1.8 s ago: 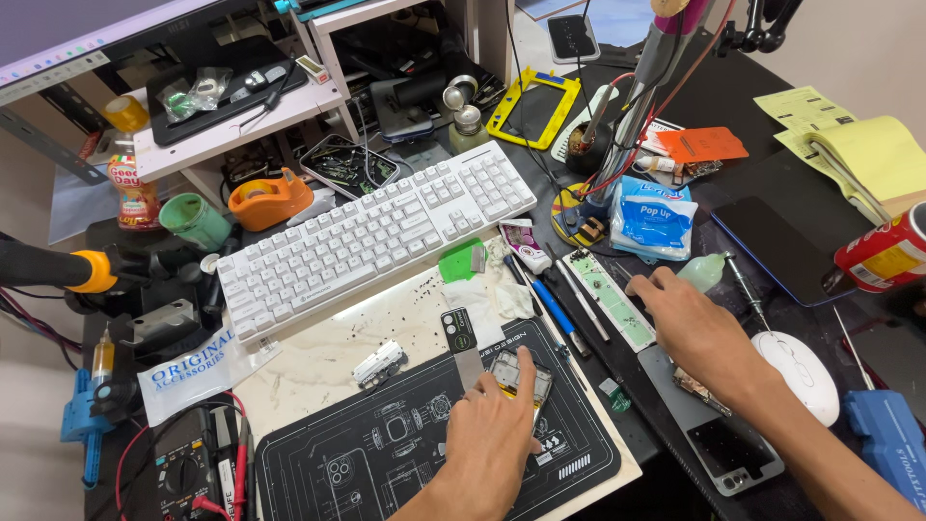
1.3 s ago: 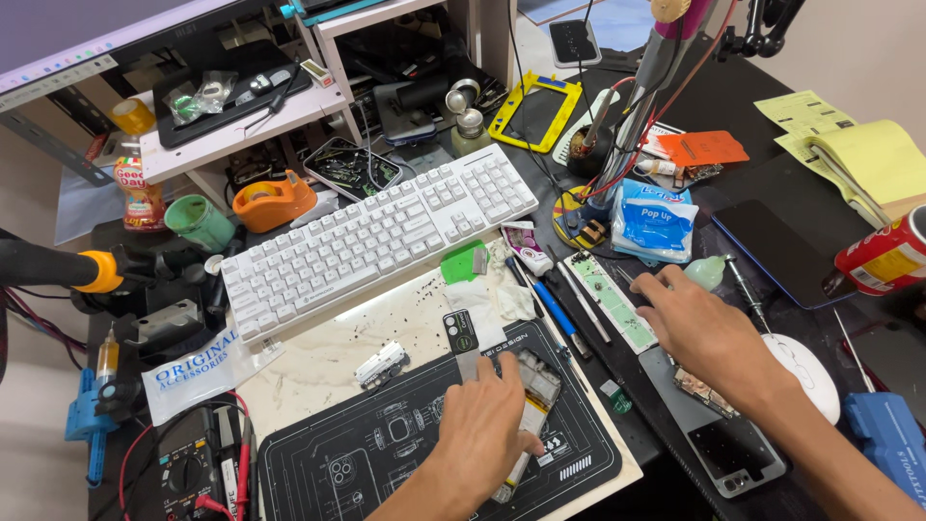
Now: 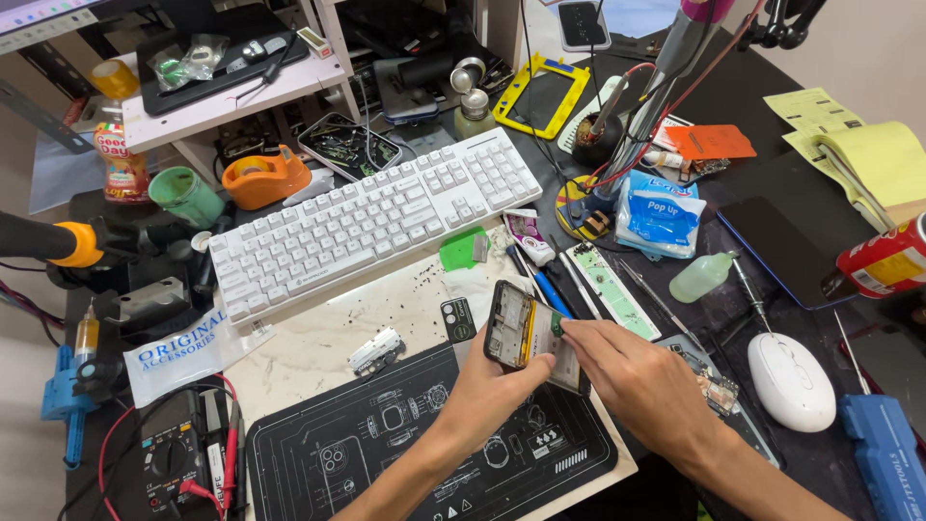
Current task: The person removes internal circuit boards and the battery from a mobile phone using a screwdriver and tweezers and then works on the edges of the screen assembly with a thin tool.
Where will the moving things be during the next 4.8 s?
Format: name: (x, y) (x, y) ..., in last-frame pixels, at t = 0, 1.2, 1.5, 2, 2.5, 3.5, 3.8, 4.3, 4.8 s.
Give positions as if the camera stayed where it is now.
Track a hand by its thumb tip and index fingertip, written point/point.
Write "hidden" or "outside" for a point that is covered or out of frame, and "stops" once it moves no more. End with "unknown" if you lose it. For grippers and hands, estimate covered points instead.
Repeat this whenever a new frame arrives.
opened phone frame with black screen: (530, 336) (529, 335) (527, 338) (531, 337) (535, 338) (569, 348) (585, 368) (571, 361) (535, 385)
white phone battery with yellow edges: (551, 347) (556, 355) (556, 358) (556, 353) (559, 355) (588, 341) (576, 352) (557, 372) (539, 390)
left hand: (550, 359)/(547, 330) (551, 359)/(553, 342) (547, 359)/(550, 333) (544, 355)/(545, 326) (547, 356)/(548, 325) (590, 400)/(592, 335) (573, 435)/(589, 340) (526, 328)/(572, 352) (518, 331)/(555, 343)
right hand: (578, 355)/(573, 327) (578, 355)/(574, 328) (582, 349)/(568, 314) (580, 350)/(577, 327) (584, 341)/(580, 320) (618, 313)/(615, 296) (629, 320)/(626, 305) (592, 356)/(582, 349) (547, 396)/(548, 358)

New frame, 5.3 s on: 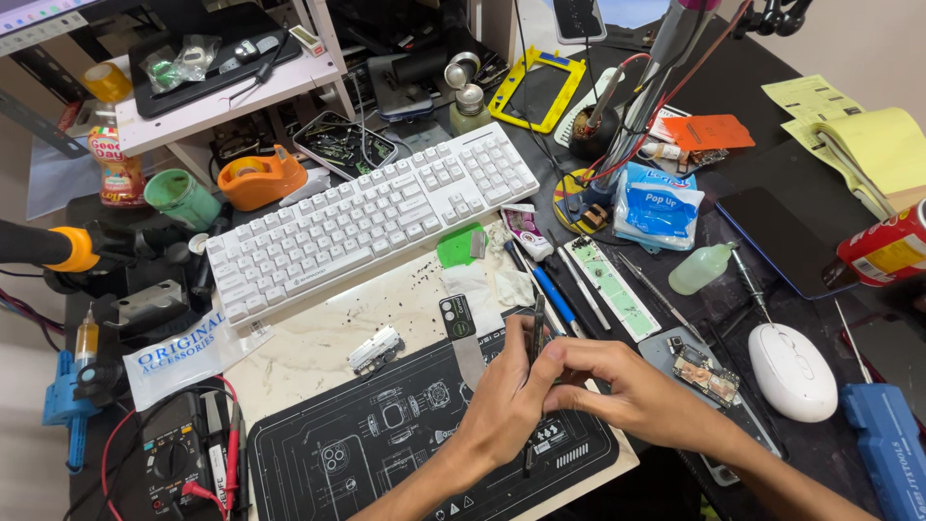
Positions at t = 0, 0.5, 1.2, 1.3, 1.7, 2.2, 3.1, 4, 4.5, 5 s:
opened phone frame with black screen: (535, 369) (541, 331) (599, 263) (604, 258) (587, 284) (590, 308) (540, 265) (522, 246) (539, 255) (537, 256)
white phone battery with yellow edges: hidden hidden hidden hidden hidden hidden (613, 253) (770, 246) (707, 238) (655, 268)
left hand: (554, 342)/(542, 341) (548, 331)/(554, 322) (596, 245)/(604, 295) (604, 241)/(609, 289) (594, 243)/(598, 307) (584, 243)/(625, 286) (566, 235)/(575, 232) (525, 185)/(580, 183) (560, 211)/(601, 196) (558, 208)/(598, 196)
right hand: (547, 404)/(540, 387) (540, 394)/(523, 371) (584, 307)/(574, 301) (591, 304)/(577, 297) (587, 310)/(577, 297) (587, 309)/(584, 307) (634, 269)/(619, 260) (791, 247)/(784, 228) (726, 247)/(727, 226) (684, 286)/(689, 267)

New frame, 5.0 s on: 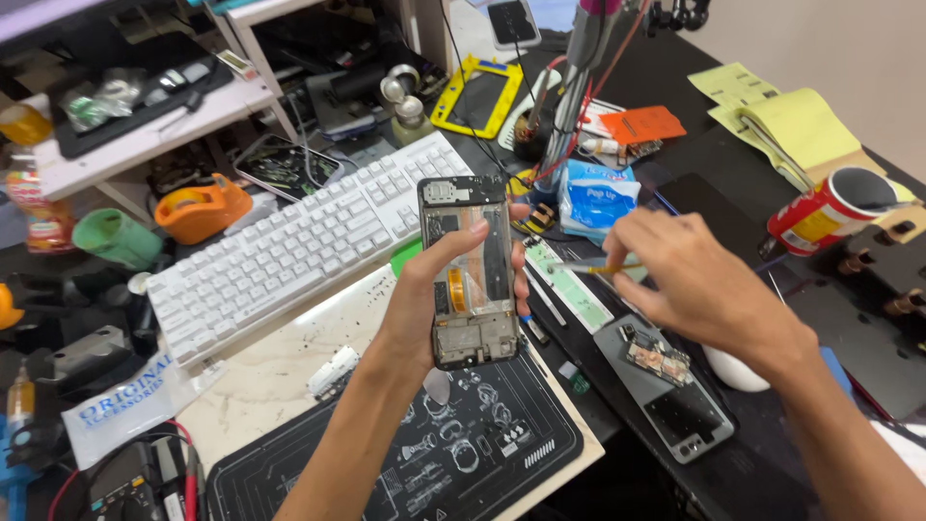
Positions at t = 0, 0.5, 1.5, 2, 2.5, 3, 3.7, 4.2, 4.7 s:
opened phone frame with black screen: (469, 271) (509, 295) (610, 428) (620, 424) (571, 357) (539, 328) (550, 360) (537, 359) (536, 257)
white phone battery with yellow edges: (590, 268) (580, 268) (658, 400) stops
left hand: (481, 223)/(524, 205) (530, 267)/(569, 251) (631, 388)/(671, 405) (646, 383)/(673, 400) (581, 295)/(624, 317) (496, 243)/(596, 282) (516, 257)/(588, 349) (525, 262)/(575, 344) (442, 215)/(485, 222)
right hand: (618, 284)/(621, 264) (610, 304)/(613, 273) (656, 255)/(645, 203) (652, 258)/(645, 206) (650, 264)/(644, 212) (633, 251)/(639, 189) (553, 345)/(545, 275) (558, 333)/(546, 293) (562, 278)/(579, 260)

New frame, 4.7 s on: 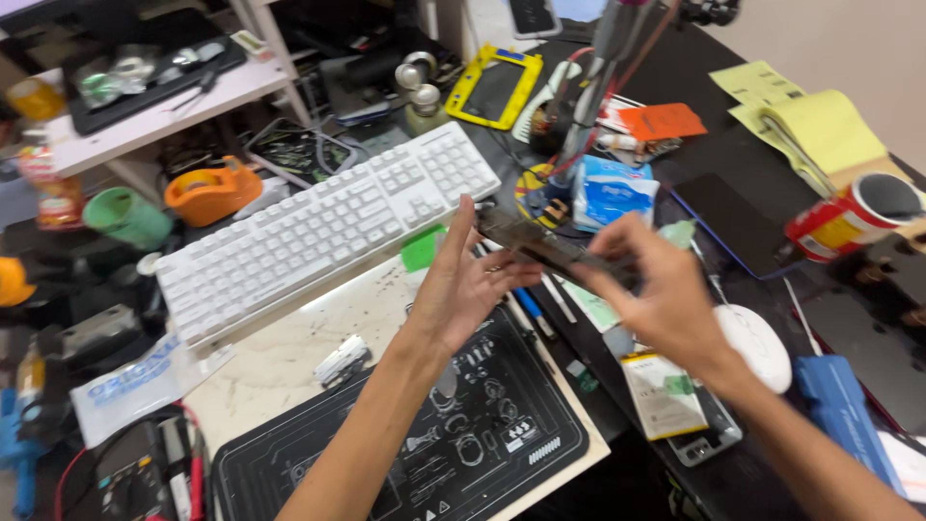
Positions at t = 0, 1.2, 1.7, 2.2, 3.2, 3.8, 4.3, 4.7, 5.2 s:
opened phone frame with black screen: (553, 252) (612, 378) (605, 372) (600, 369) (494, 353) (409, 361) (421, 380) (338, 365) (352, 372)
white computer mouse: (755, 347) (754, 360) (759, 362) (755, 364) (716, 383) stops
left hand: (460, 206)/(501, 215) (620, 313)/(653, 328) (611, 309)/(648, 322) (607, 307)/(645, 319) (451, 279)/(521, 306) (350, 302)/(428, 305) (370, 326)/(451, 313) (255, 325)/(343, 272) (258, 325)/(354, 276)
right hand: (578, 274)/(596, 256) (731, 394)/(742, 343) (735, 397)/(738, 349) (735, 397)/(737, 352) (666, 370)/(675, 327) (478, 329)/(476, 300) (466, 336)/(451, 301) (523, 296)/(513, 278) (431, 402)/(450, 368)

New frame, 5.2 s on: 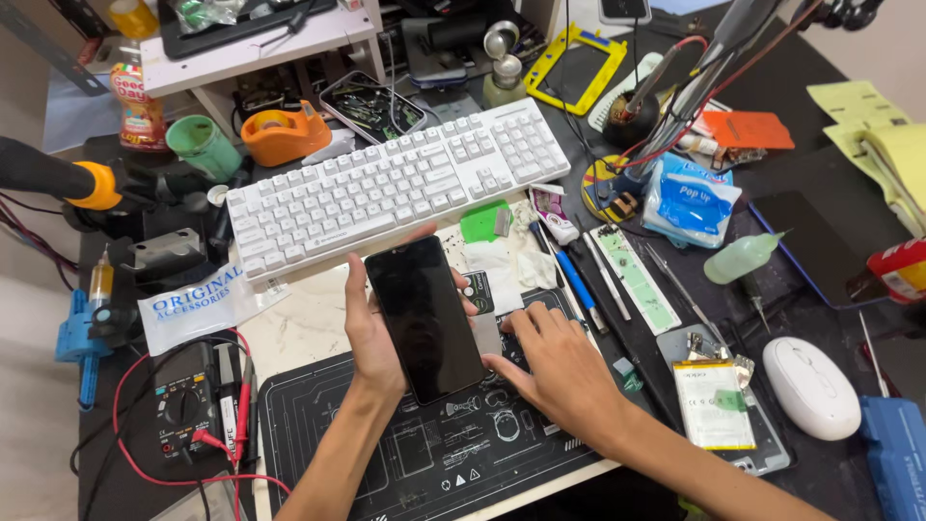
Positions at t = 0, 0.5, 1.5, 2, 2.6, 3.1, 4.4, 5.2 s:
opened phone frame with black screen: (424, 318) (426, 318) (411, 316) (414, 315) (426, 317) (434, 315) (450, 316) (450, 323)
thin metal pry tool with black handle: (482, 311) (482, 318) (472, 310) (467, 309) (528, 314) (530, 367) (539, 376) (541, 379)
left hand: (345, 257)/(436, 225) (343, 259)/(435, 226) (327, 257)/(418, 219) (332, 258)/(420, 221) (351, 257)/(436, 228) (365, 252)/(449, 228) (397, 274)/(463, 247) (398, 282)/(461, 251)
right hand: (490, 362)/(511, 334) (487, 351)/(494, 311) (472, 339)/(474, 284) (463, 328)/(456, 277) (521, 338)/(532, 332) (503, 382)/(501, 370) (504, 374)/(499, 360) (502, 383)/(500, 374)

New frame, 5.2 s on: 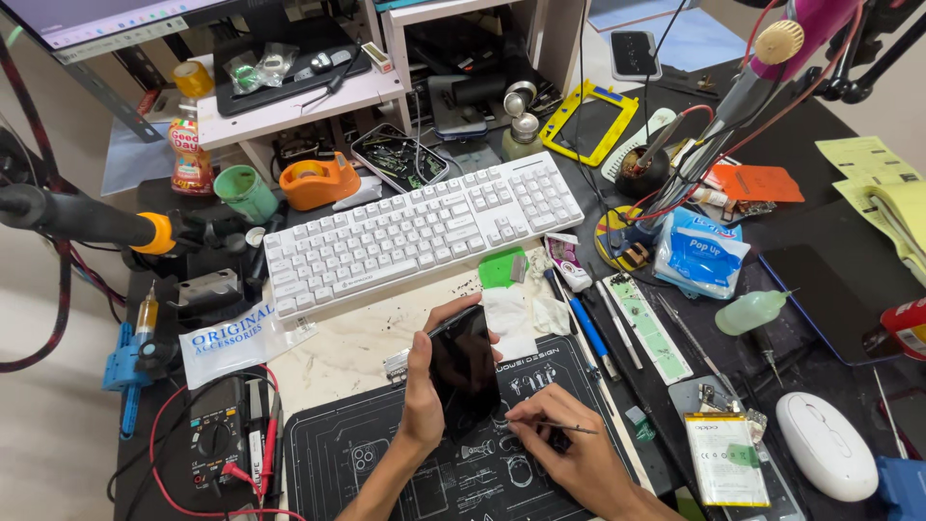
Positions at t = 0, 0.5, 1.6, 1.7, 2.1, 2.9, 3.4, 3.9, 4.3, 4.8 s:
thin metal pry tool with black handle: (553, 426) (563, 425) (568, 416) (570, 416) (567, 418) (567, 417) (569, 417) (569, 422) (571, 421) (571, 429)

